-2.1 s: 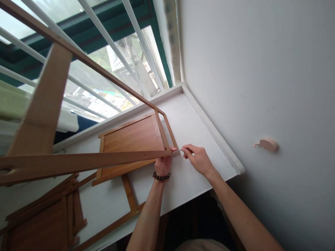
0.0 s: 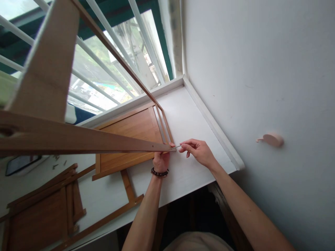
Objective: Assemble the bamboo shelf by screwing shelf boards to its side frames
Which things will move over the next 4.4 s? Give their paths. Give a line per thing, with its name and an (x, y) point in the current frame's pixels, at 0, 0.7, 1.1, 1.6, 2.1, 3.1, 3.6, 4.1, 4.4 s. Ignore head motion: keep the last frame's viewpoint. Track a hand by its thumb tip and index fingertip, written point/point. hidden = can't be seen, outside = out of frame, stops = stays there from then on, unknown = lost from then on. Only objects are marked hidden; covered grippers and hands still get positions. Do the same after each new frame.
bamboo ladder-shaped side frame: (50, 66) (47, 76) (46, 78) (48, 63) (50, 59) (49, 48) (43, 50) (43, 51) (53, 45)
bamboo shelf board: (130, 138) (131, 137) (133, 137) (131, 138) (127, 145) (126, 144) (125, 145) (127, 144) (129, 142)
right hand: (184, 146)/(181, 146) (180, 140)/(180, 148) (182, 141)/(183, 151) (181, 142)/(182, 152) (179, 138)/(183, 151) (179, 140)/(178, 152) (179, 139)/(177, 151) (181, 138)/(181, 152) (184, 143)/(183, 151)

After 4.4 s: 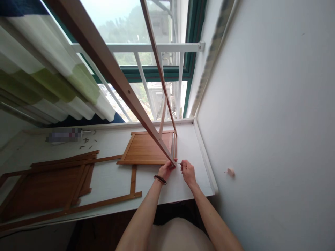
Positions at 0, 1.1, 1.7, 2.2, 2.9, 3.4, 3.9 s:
bamboo ladder-shaped side frame: (163, 116) (153, 118) stops
left hand: (170, 161)/(174, 161) (162, 160)/(167, 162) (157, 168)/(160, 169) (136, 171)/(139, 169) (76, 159)/(78, 153) (76, 152)/(81, 151) (69, 152)/(75, 152)
right hand: (184, 161)/(180, 167) (183, 162)/(184, 163) (184, 166)/(184, 166) (150, 182)/(153, 187) (110, 179)/(116, 184) unknown

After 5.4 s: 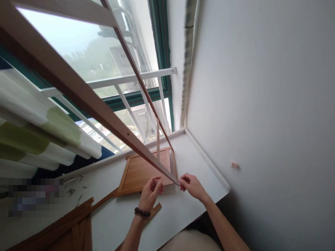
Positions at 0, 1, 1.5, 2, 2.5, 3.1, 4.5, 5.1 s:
bamboo shelf board: (144, 174) (144, 174) (154, 171) (153, 168) (153, 170) (154, 172) (153, 176) (155, 176)
small metal screw: (179, 183) (175, 154) (173, 145) (176, 146) (175, 144) (175, 143) (172, 146) (173, 146)
left hand: (162, 182)/(162, 180) (168, 150)/(169, 150) (170, 149)/(170, 147) (174, 148)/(173, 149) (173, 150)/(172, 148) (167, 148)/(163, 152) (168, 149)/(168, 151) (170, 150)/(172, 149)
right hand: (179, 180)/(180, 183) (179, 144)/(179, 146) (174, 144)/(173, 146) (177, 145)/(176, 148) (175, 144)/(175, 146) (175, 142)/(175, 145) (173, 145)/(173, 147) (174, 145)/(174, 149)

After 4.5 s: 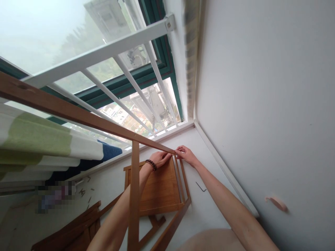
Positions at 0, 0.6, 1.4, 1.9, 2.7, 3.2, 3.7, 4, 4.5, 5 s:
L-shaped metal hex key: (201, 188) (201, 188) (201, 188) (201, 188) (199, 190) (193, 158) (183, 152) stops
right hand: (176, 151)/(177, 152) (177, 151)/(178, 154) (177, 152)/(178, 155) (178, 152)/(177, 153) (202, 190)/(200, 188) (194, 159)/(192, 162) (182, 152)/(181, 156) (181, 152)/(181, 155) stops

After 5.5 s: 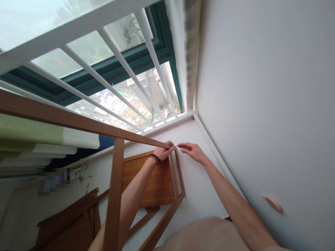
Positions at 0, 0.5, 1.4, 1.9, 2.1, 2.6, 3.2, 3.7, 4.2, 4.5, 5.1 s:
bamboo shelf board: (148, 179) (147, 179) (147, 180) (147, 180) (148, 180) (146, 183) (147, 184) (147, 185) stops
left hand: (174, 147)/(174, 148) (173, 149)/(174, 149) (173, 150)/(175, 148) (174, 150)/(175, 150) (175, 152)/(174, 146) (172, 153)/(168, 156) (172, 153)/(168, 155) (167, 156)/(165, 157) (170, 159)/(167, 158) (170, 157)/(169, 155) (164, 154)/(163, 158)
right hand: (182, 150)/(179, 145) (183, 142)/(181, 144) (180, 142)/(180, 143) (180, 147)/(181, 152) (180, 145)/(181, 152) (177, 144)/(181, 153) (179, 148)/(181, 156) (184, 150)/(181, 152) (179, 148)/(179, 153) stops

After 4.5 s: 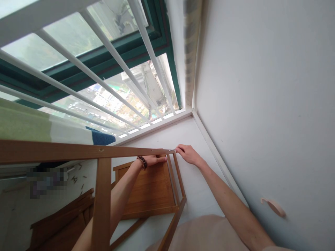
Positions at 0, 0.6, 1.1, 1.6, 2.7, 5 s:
left hand: (167, 158)/(167, 156) (161, 155)/(160, 158) (163, 154)/(162, 157) (163, 153)/(162, 157) (164, 153)/(164, 156) (118, 197)/(111, 191)

